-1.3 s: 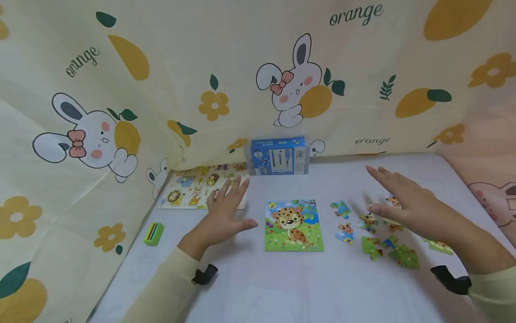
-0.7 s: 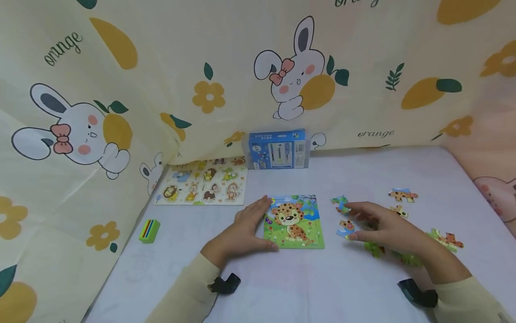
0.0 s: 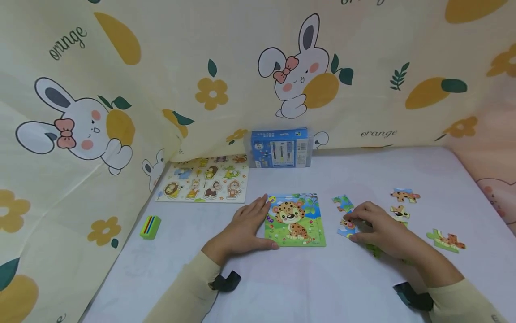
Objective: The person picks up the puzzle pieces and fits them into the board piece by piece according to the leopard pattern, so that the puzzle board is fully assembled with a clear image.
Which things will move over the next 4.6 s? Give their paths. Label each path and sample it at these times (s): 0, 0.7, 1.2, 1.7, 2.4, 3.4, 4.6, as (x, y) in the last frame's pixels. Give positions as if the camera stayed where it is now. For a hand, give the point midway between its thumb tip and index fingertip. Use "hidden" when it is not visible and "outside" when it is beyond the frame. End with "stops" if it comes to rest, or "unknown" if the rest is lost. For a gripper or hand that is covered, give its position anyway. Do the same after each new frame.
blue puzzle piece with leopard ear: (347, 228) (354, 229) (325, 223) (292, 213) (282, 217) (275, 204) (275, 202)
right hand: (349, 229) (349, 231) (326, 219) (302, 212) (300, 228) (290, 218) (301, 201)

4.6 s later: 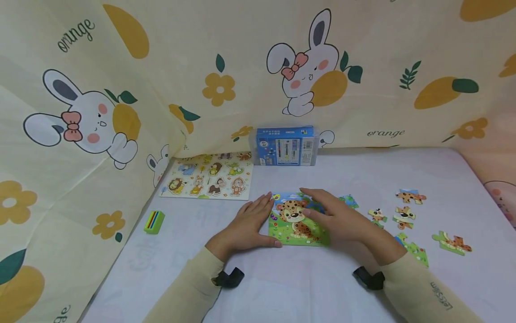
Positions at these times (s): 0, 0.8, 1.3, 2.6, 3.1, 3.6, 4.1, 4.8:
puzzle piece with spotted leopard forehead: (411, 196) (411, 196) (411, 196) (406, 192) (373, 186) (335, 199) (304, 204) (293, 202)
right hand: (306, 199) (377, 168) (416, 160) (412, 187) (383, 182) (344, 194) (315, 200) (304, 196)

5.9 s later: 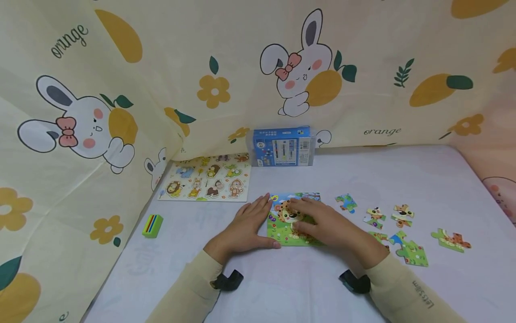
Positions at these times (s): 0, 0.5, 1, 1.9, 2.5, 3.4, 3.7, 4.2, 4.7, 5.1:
blue puzzle piece with tree leaves: (346, 203) (346, 203) (346, 203) (350, 202) (337, 199) (314, 203) (312, 203) (309, 200) (310, 198) (312, 202)
right hand: (295, 213) (329, 183) (370, 167) (349, 203) (340, 195) (319, 196) (321, 197) (312, 213) (309, 215) (320, 206)

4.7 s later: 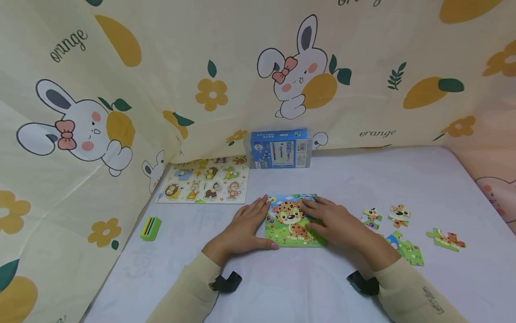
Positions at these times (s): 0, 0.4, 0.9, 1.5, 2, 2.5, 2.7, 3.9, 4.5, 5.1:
green puzzle piece with leopard cheek: (372, 217) (372, 217) (372, 217) (372, 217) (373, 216) (369, 222) (363, 225) (296, 221) (278, 220) (277, 217)
right hand: (307, 216) (317, 207) (361, 195) (380, 200) (370, 218) (368, 214) (363, 216) (306, 222) (291, 219) (290, 219)

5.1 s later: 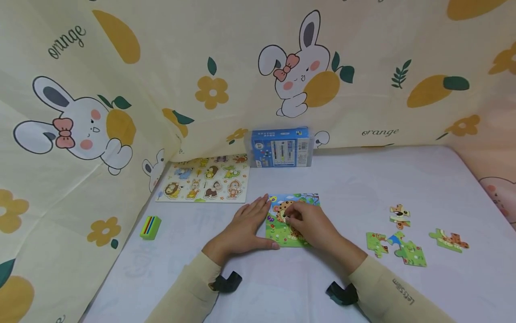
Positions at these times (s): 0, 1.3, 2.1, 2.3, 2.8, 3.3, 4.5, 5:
puzzle piece with leopard face: (400, 215) (400, 215) (400, 215) (400, 215) (399, 215) (404, 212) (324, 222) (297, 218)
right hand: (290, 218) (347, 200) (411, 184) (409, 189) (397, 217) (397, 207) (331, 218) (307, 216)

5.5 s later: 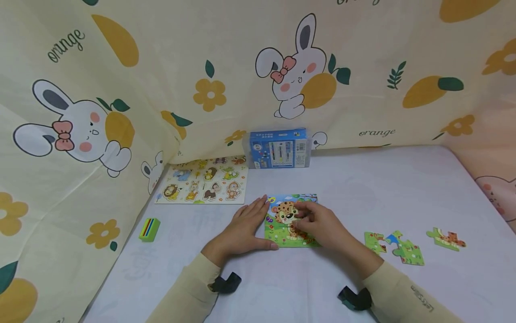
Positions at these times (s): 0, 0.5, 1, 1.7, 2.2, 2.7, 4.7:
right hand: (299, 213) (295, 224) (295, 231) (300, 218) (339, 205) (390, 200) (398, 227)

